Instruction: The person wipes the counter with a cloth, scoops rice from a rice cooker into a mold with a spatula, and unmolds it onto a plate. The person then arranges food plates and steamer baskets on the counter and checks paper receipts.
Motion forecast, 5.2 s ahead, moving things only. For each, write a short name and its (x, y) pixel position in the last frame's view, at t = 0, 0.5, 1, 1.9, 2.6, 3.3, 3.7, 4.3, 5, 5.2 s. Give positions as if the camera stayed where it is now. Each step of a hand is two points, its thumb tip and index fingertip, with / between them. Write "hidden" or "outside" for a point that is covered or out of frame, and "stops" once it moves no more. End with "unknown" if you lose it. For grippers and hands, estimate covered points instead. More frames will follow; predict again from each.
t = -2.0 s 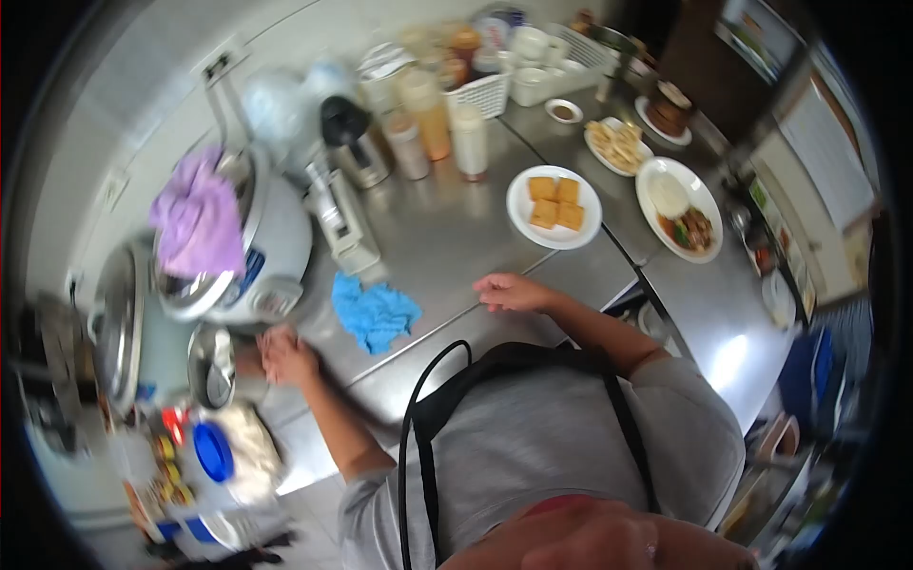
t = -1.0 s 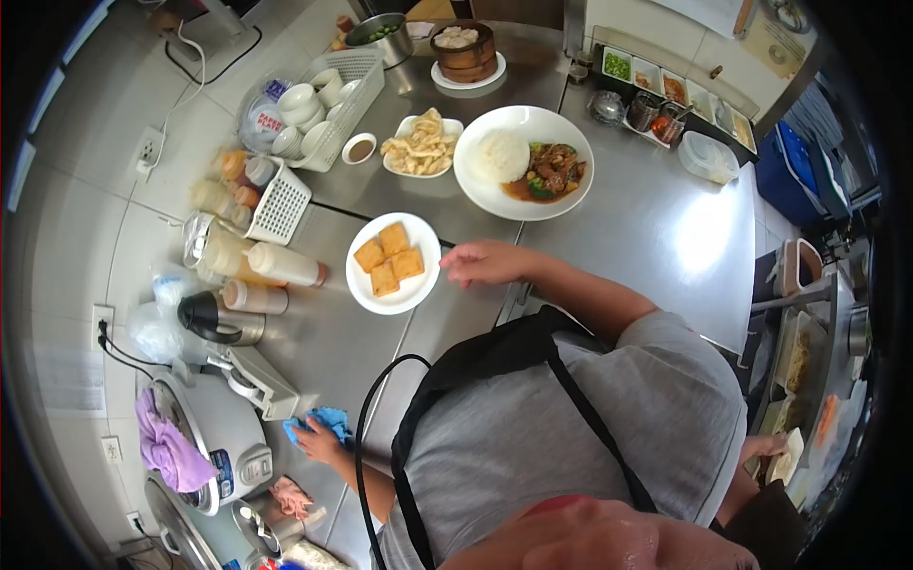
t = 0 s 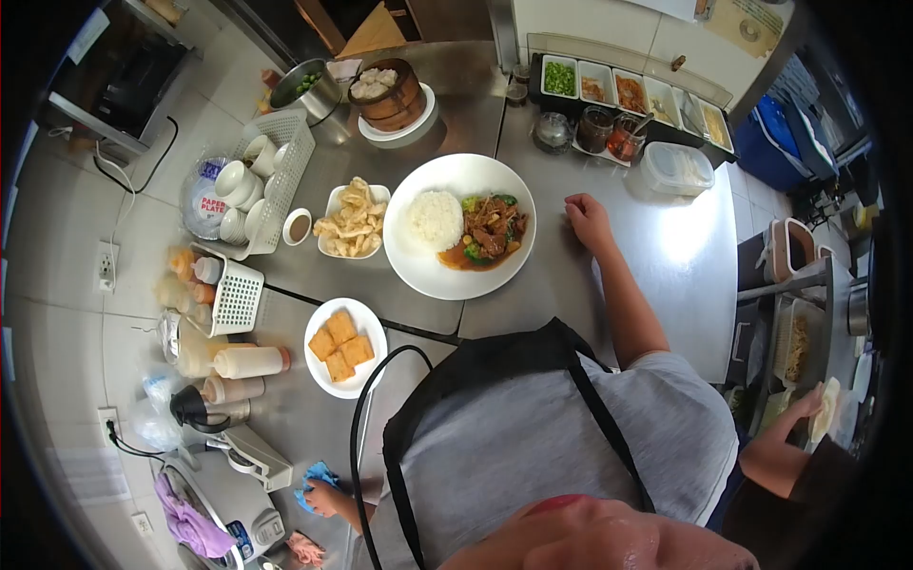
bamboo dumpling steamer on a plate: (388, 97) (388, 97) (388, 97) (388, 97) (388, 97) (356, 113) (320, 129) stops
right hand: (568, 205)/(566, 201) (562, 209)/(564, 206) (559, 208)/(559, 207) (559, 208)/(561, 208) (555, 190)/(558, 190) (409, 136)/(403, 104) (428, 133)/(437, 115) (438, 149)/(450, 149) stops

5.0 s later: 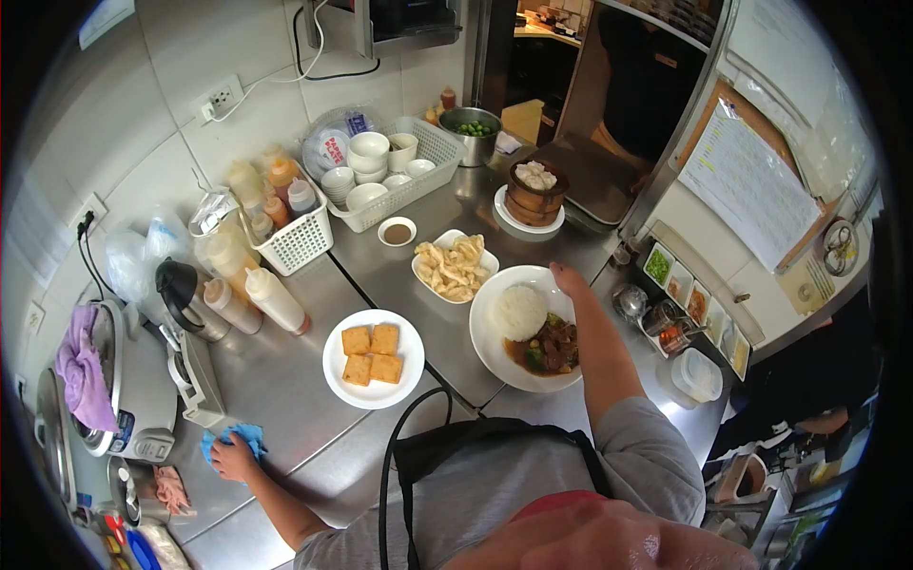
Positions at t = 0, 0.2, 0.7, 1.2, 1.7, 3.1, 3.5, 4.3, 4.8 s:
right hand: (553, 263)/(556, 268) (552, 263)/(556, 267) (553, 263)/(556, 268) (554, 262)/(557, 268) (553, 261)/(556, 266) (512, 271)/(512, 258) (421, 370)/(428, 351) (411, 376)/(403, 367) (434, 382)/(424, 377)

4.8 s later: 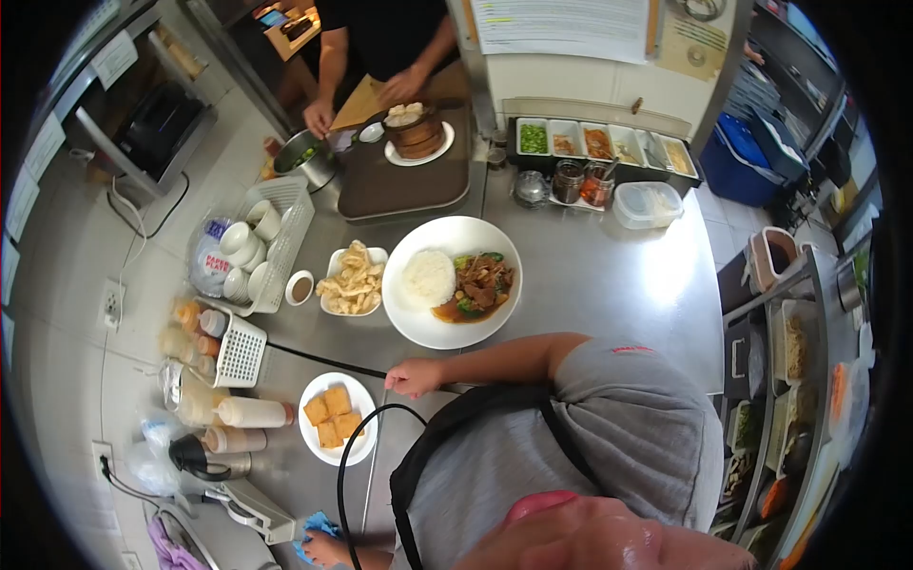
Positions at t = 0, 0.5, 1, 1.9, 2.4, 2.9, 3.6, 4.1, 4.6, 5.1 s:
white plate of rice and beef: (452, 282) (452, 282) (452, 282) (452, 282) (450, 282) (451, 281) (433, 207) (431, 184) stops
small white dish of fried strips: (352, 279) (352, 279) (352, 279) (352, 279) (352, 279) (352, 282) (354, 202) (353, 186) stops
left hand: (306, 528)/(306, 542) (306, 530)/(304, 543) (306, 533)/(305, 545) (307, 532)/(305, 545) (285, 533)/(281, 547) (360, 316)/(354, 313) (357, 220)/(357, 214) (203, 93)/(197, 93) (140, 91)/(140, 94) (132, 346)/(124, 336)
right hand: (397, 390)/(390, 390) (409, 386)/(401, 385) (408, 386)/(403, 387) (407, 387)/(403, 386) (474, 333)/(469, 346) (488, 323)/(481, 328) (462, 232)/(458, 238) stops

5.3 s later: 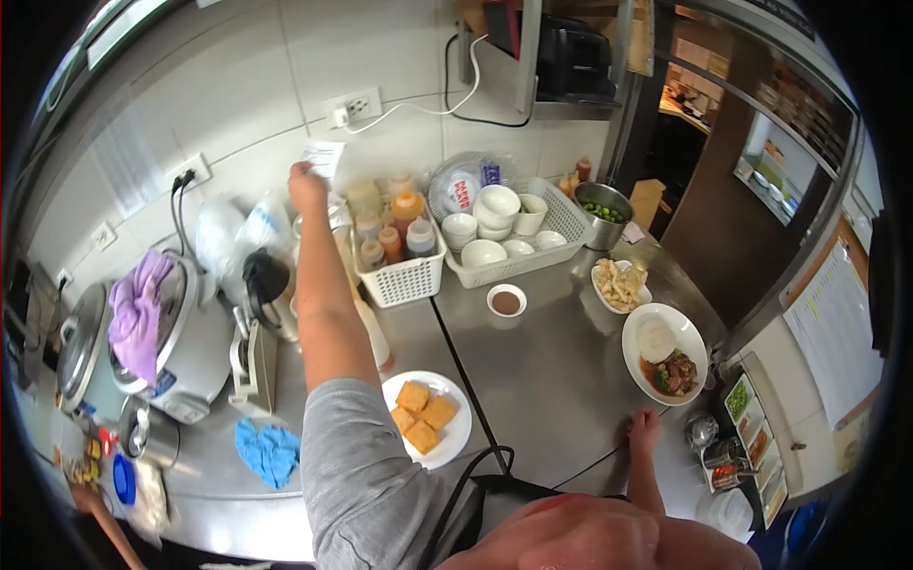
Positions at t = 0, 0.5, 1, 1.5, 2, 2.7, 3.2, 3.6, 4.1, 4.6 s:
white paper receipt: (324, 161) (330, 181) (330, 207) hidden hidden hidden hidden hidden hidden hidden
white paper receipt: hidden hidden hidden hidden (563, 179) (493, 492) (381, 563) outside outside outside
left hand: (307, 174)/(307, 164) (309, 161)/(306, 165) (323, 191)/(311, 195) outside (530, 189)/(532, 183) (456, 504)/(467, 487) outside outside outside outside
right hand: (639, 409)/(637, 414) (635, 415)/(635, 417) (634, 414)/(634, 417) (634, 414)/(635, 414) (634, 412)/(634, 409) (619, 454)/(608, 454) outside outside (336, 550)/(337, 546) (328, 538)/(332, 540)

